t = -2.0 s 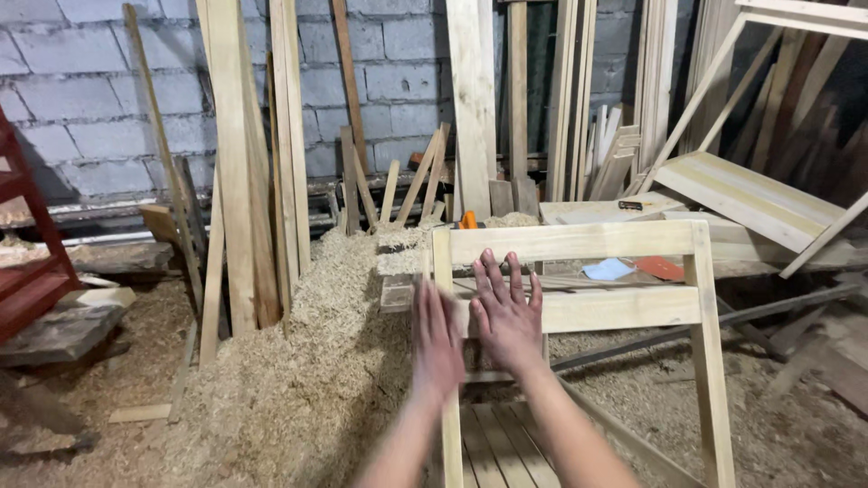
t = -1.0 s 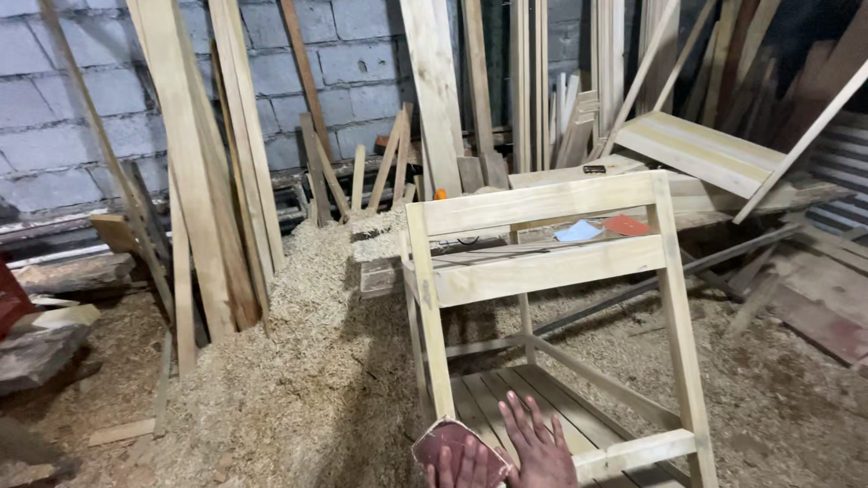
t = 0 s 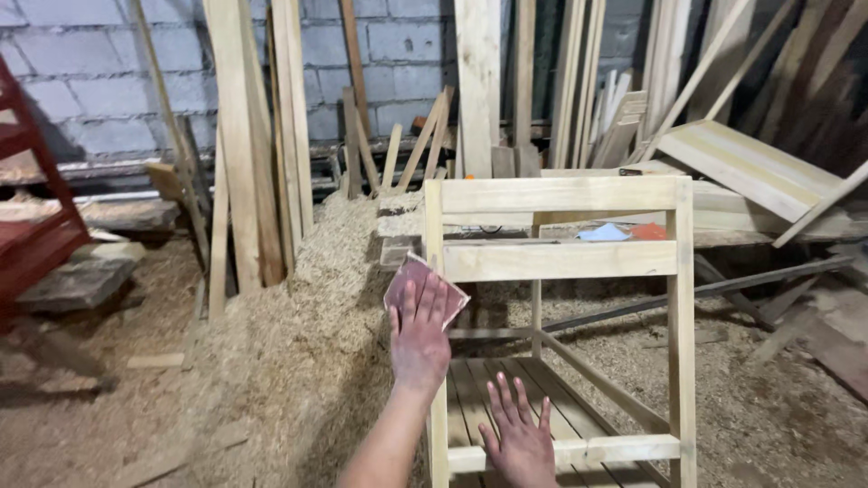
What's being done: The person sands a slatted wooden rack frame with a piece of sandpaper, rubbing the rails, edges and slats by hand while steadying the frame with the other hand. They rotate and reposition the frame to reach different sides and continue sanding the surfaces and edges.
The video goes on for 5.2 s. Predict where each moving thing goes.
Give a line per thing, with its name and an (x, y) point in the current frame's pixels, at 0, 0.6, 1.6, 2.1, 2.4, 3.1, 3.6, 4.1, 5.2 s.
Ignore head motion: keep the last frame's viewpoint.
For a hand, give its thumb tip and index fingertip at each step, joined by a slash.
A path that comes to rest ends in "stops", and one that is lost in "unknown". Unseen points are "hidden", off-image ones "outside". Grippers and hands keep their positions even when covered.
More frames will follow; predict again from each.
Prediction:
reddish sandpaper sheet: (425, 291) (408, 251) (407, 263) (416, 276) (421, 285) (428, 368) (418, 400) (417, 302) (420, 335)
left hand: (437, 312)/(441, 264) (429, 286)/(420, 247) (425, 291)/(416, 255) (435, 306)/(438, 267) (435, 327)/(441, 282) (448, 388)/(432, 372) (438, 428)/(422, 404) (436, 341)/(438, 306) (428, 383)/(437, 348)
right hand: (481, 424)/(489, 376) (465, 430)/(472, 386) (461, 438)/(468, 390) (471, 436)/(482, 385) (475, 439)/(485, 386) (470, 438)/(489, 386) (469, 439)/(483, 387) (469, 440)/(482, 390) (467, 425)/(484, 400)

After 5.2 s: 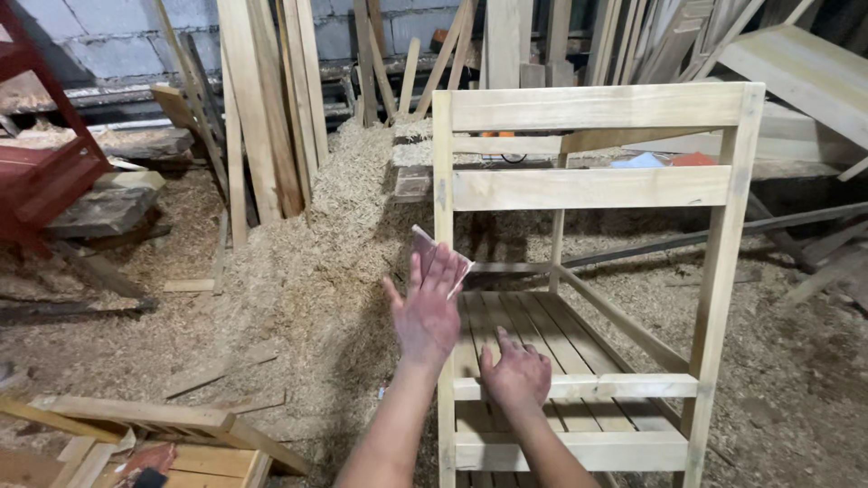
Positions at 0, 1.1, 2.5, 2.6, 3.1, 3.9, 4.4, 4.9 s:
reddish sandpaper sheet: (439, 263) (432, 184) (430, 217) (423, 183) (415, 137) (465, 166) (450, 195) (449, 202)
left hand: (447, 310)/(456, 276) (449, 212)/(449, 171) (444, 232)/(452, 189) (442, 217)/(447, 178) (441, 167)/(439, 126) (489, 191)/(491, 160) (501, 189)/(475, 171) (494, 184)/(466, 176)
right hand: (485, 351)/(503, 328) (481, 354)/(496, 337) (472, 238)/(483, 160) (472, 238)/(482, 160) (464, 236)/(477, 159) (590, 229)/(607, 149) (633, 241)/(661, 165) (661, 248)/(682, 165)

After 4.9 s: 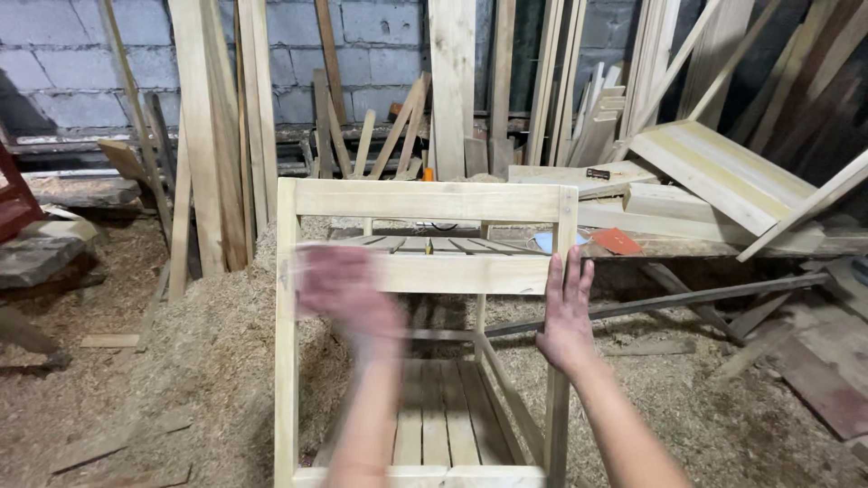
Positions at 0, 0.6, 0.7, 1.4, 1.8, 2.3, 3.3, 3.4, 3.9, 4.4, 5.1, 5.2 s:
reddish sandpaper sheet: (334, 279) (455, 266) (526, 265) (508, 268) (418, 275) (547, 427) (398, 465) (333, 462) (531, 448) outside outside outside
left hand: (381, 262)/(353, 254) (477, 285)/(477, 260) (538, 301)/(556, 277) (516, 303)/(541, 294) (446, 293)/(451, 254) (555, 466)/(589, 444) outside/(432, 487) outside/(373, 473) (526, 472)/(564, 445) outside outside outside
right hand: (550, 330)/(559, 253) (543, 323)/(573, 258) (542, 317)/(594, 262) (538, 336)/(583, 286) (531, 385)/(573, 338) outside/(543, 466) (554, 484)/(550, 479) outside outside/(553, 486) outside outside outside

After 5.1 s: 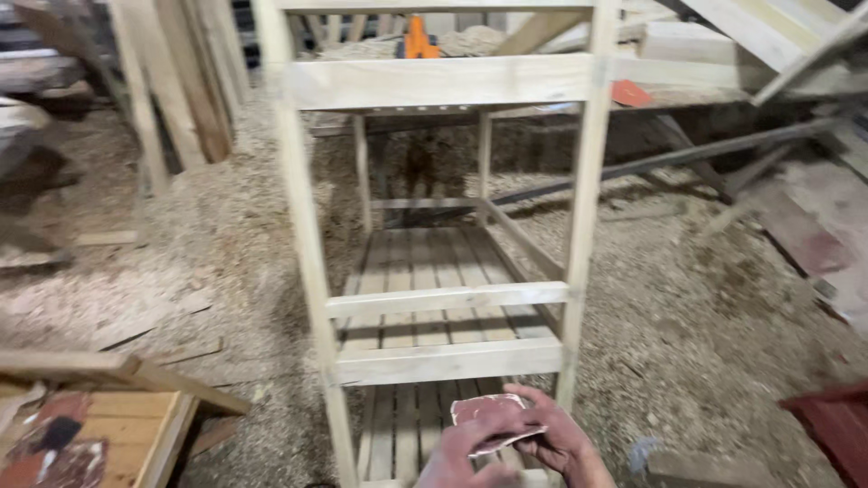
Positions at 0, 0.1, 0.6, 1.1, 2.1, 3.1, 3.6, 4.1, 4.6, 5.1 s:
reddish sandpaper sheet: (494, 422) (482, 427) (308, 302) (339, 364) (324, 345) (326, 324) (350, 389) (364, 396) (354, 410) (346, 397)
left hand: (504, 469)/(508, 430) (472, 481)/(469, 413) (334, 319)/(332, 288) (364, 368)/(352, 338) (340, 353)/(334, 317) (349, 344)/(342, 315) (371, 409)/(376, 376) (383, 430)/(375, 411) (370, 437)/(357, 429) (355, 427)/(380, 392)
right hand: (516, 412)/(504, 389) (494, 413)/(478, 394) (376, 347)/(381, 310) (381, 355)/(376, 317) (377, 353)/(372, 313) (382, 346)/(382, 312) (404, 485)/(415, 449) (403, 482)/(414, 466) (399, 486)/(413, 469) (407, 486)/(418, 473)

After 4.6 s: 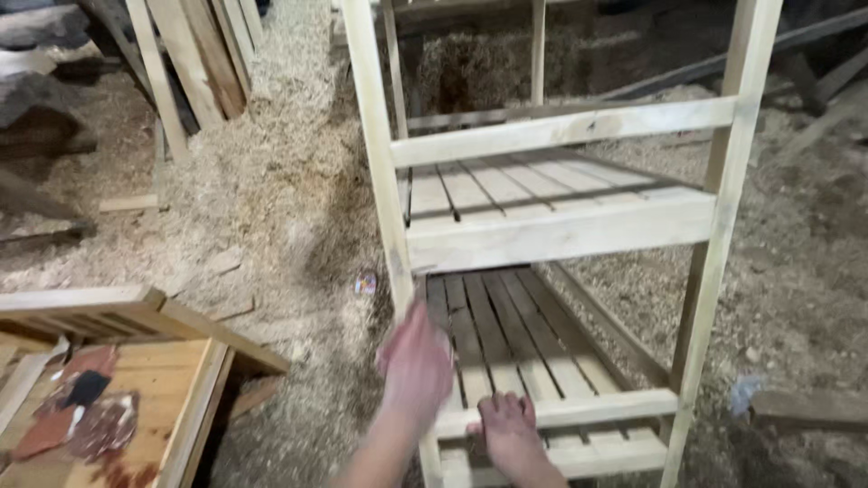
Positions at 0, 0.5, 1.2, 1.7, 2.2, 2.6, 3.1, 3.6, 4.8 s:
reddish sandpaper sheet: (411, 342) (405, 313) (422, 395) (420, 387) (412, 377) (398, 301) (427, 484) outside (430, 453)
left hand: (432, 370)/(415, 363) (418, 351)/(447, 303) (438, 431)/(458, 379) (425, 412)/(455, 376) (410, 412)/(431, 365) (414, 338)/(423, 292) outside/(449, 468) outside (451, 480)/(456, 450)
right hand: (469, 428)/(482, 409) (478, 427)/(489, 413) (477, 433)/(504, 412) (479, 426)/(498, 408) (483, 423)/(488, 404) (483, 419)/(488, 402) (484, 416)/(489, 398) (488, 420)/(491, 400) outside/(486, 464)

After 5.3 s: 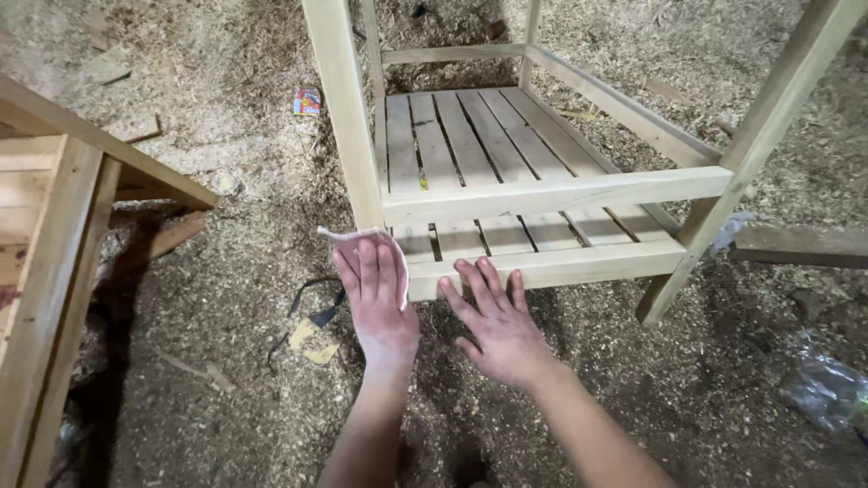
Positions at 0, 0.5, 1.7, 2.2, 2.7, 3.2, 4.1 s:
reddish sandpaper sheet: (365, 263) (382, 326) (382, 292) (440, 285) (656, 288) (628, 304) (681, 219)
left hand: (398, 292)/(380, 256) (386, 362)/(416, 321) (386, 332)/(426, 306) (443, 316)/(481, 301) (659, 325)/(678, 298) (598, 161)/(541, 174) (599, 158)/(552, 170)
right hand: (454, 345)/(440, 277) (638, 314)/(646, 303) (615, 289)/(612, 291) (621, 300)/(604, 307) (696, 364)/(710, 287) (649, 297)/(652, 272) (634, 232)/(684, 202)

